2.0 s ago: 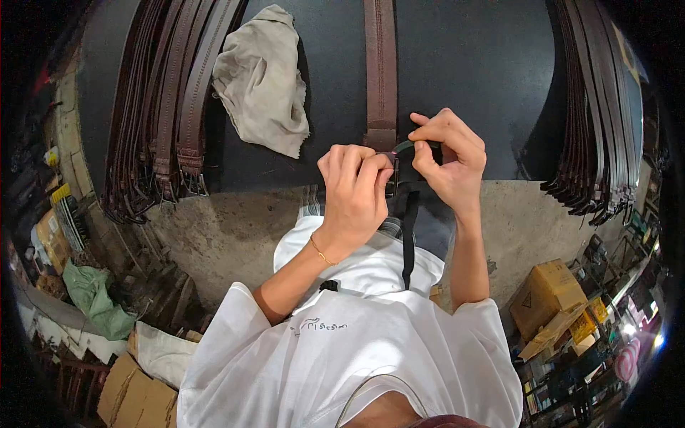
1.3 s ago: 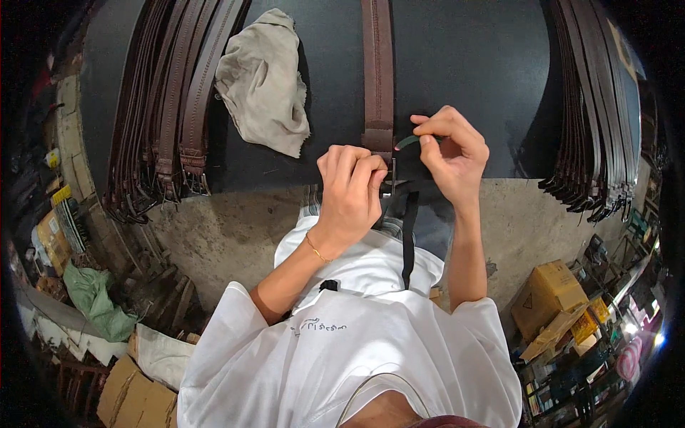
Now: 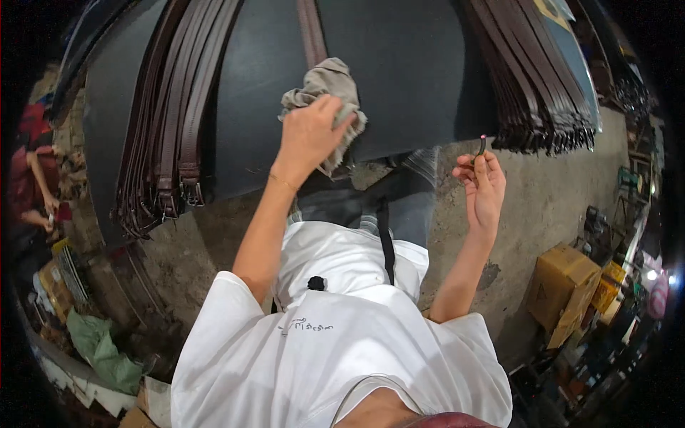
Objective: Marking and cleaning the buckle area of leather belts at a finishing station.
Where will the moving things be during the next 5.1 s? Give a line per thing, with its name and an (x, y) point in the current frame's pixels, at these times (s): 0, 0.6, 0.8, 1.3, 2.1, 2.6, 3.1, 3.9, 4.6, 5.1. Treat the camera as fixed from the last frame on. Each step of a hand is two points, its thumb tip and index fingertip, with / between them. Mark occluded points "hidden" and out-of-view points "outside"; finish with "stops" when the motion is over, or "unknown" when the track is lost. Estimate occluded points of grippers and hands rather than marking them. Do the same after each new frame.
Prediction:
green incense stick with glowing tip: (482, 147) (468, 140) (471, 156) (517, 182) (105, 375) (195, 394) (471, 129) (482, 173) (551, 276) (564, 234)
beige cloth rag: (330, 98) (331, 104) (346, 129) (451, 144) (263, 93) stops
brown leather belt: (312, 37) (312, 37) (312, 37) (312, 37) (312, 37) (320, 78) (315, 20) (415, 19) (526, 0) outside
left hand: (354, 120)/(340, 111) (335, 95)/(333, 82) (356, 113)/(353, 100) (469, 160)/(484, 151) (330, 138)/(318, 115) (329, 131)/(313, 108) (336, 93)/(318, 83) (383, 30)/(389, 37) unknown
right hand: (483, 157)/(475, 156) (467, 153)/(468, 151) (470, 168)/(465, 156) (512, 194)/(504, 183) (230, 408)/outside (317, 368)/(319, 373) (473, 142)/(476, 126) (487, 184)/(485, 180) (553, 277)/(547, 275) (564, 233)/(558, 235)

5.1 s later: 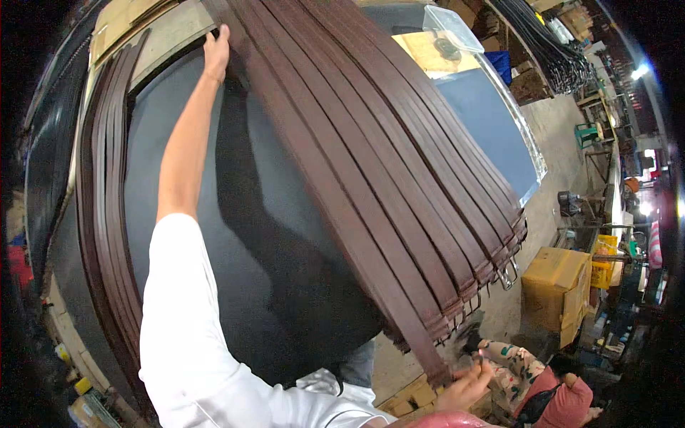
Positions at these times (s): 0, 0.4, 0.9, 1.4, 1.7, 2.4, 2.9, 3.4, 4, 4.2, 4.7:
green incense stick with glowing tip: (481, 362) (457, 305) (463, 309) (468, 331) (425, 346) (354, 334) (299, 318) (351, 316) (316, 357) (266, 355) (222, 379)
beige cloth rag: (188, 340) (188, 340) (188, 340) (188, 340) (194, 342) (205, 329) (267, 325) stops
brown leather belt: (316, 177) (321, 211) (321, 211) (321, 211) (321, 211) (321, 211) hidden hidden hidden hidden hidden
brown leather belt: (118, 182) (118, 182) (118, 182) (118, 182) (118, 182) (143, 288) (187, 294) (179, 303) (194, 304) (201, 305) (219, 324)
left hand: (224, 29)/(212, 36) (352, 281)/(367, 250) (388, 284)/(403, 280) (365, 319)/(373, 300) (217, 375)/(202, 369) (197, 385)/(181, 381) (239, 369)/(231, 361) (229, 376)/(215, 370) (221, 380)/(223, 375) (222, 375)/(224, 372) (240, 387)/(236, 386)
right hand: (477, 365)/(476, 361) (453, 320)/(452, 311) (458, 324)/(454, 313) (462, 341)/(458, 332) (426, 355)/(422, 349) (186, 333)/(187, 333) (304, 327)/(302, 318) (355, 324)/(362, 321) (319, 362)/(313, 352) (270, 360)/(264, 349) (225, 372)/(218, 374)

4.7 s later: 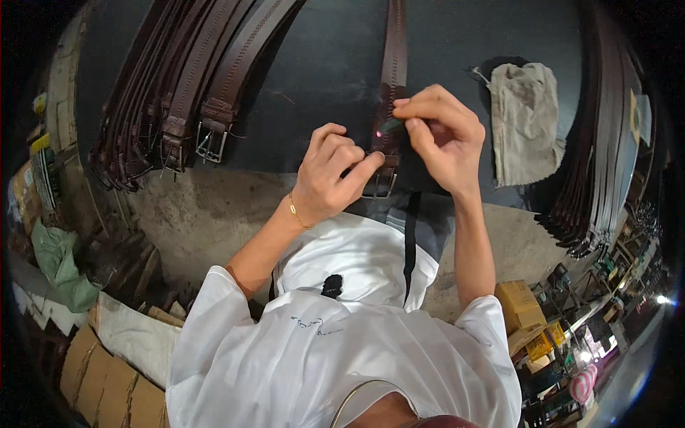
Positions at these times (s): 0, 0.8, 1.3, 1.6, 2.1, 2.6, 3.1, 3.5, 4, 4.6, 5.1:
green incense stick with glowing tip: (390, 126) (378, 143) (413, 143) (406, 147) (406, 146) (432, 134) (406, 148) (388, 153) (393, 153) (378, 161) (387, 160)
brown leather belt: (395, 70) (390, 87) (393, 92) (391, 93) (391, 93) (394, 89) (389, 88) stops
left hand: (368, 163)/(378, 156) (370, 178)/(377, 163) (377, 175)/(386, 167) (379, 175)/(387, 168) (378, 174)/(385, 169) (385, 182)/(393, 157) (364, 173)/(360, 166) (368, 181)/(365, 175) (366, 178)/(381, 172) (365, 184)/(383, 182) (368, 186)/(382, 182)
right hand: (411, 120)/(399, 112) (397, 138)/(388, 132) (429, 140)/(421, 129) (423, 145)/(416, 135) (422, 145)/(416, 135) (446, 133)/(439, 123) (424, 148)/(419, 138) (406, 153)/(398, 142) (410, 150)/(404, 141) (394, 159)/(390, 153) (404, 156)/(400, 149)

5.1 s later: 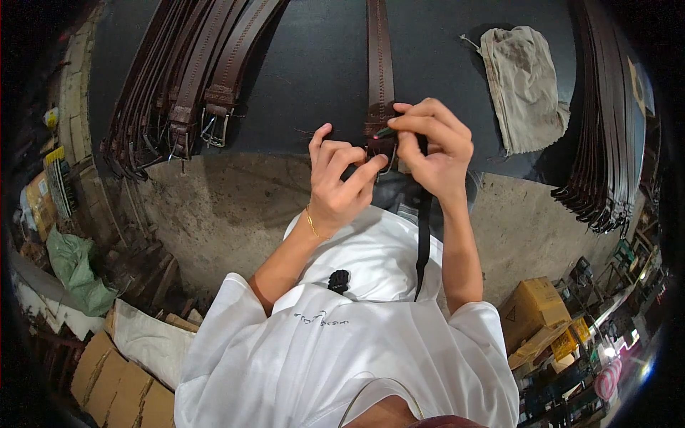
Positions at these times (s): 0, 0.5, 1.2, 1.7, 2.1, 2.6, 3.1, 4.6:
green incense stick with glowing tip: (385, 132) (420, 120) (413, 125) (407, 129) (394, 131) (552, 160) (537, 175) (356, 18)
beige cloth rag: (524, 89) (524, 89) (524, 89) (524, 89) (524, 89) (524, 89) (388, 116) (383, 112)
brown leather belt: (380, 66) (378, 66) (378, 67) (377, 67) (375, 63) outside stops
left hand: (372, 165)/(383, 156) (380, 157)/(394, 149) (379, 162)/(395, 155) (380, 165)/(394, 159) (374, 164)/(392, 161) (512, 107)/(524, 86) (369, 127)/(377, 110) (380, 122)/(372, 102)
right hand: (402, 127)/(396, 118) (437, 122)/(431, 111) unknown

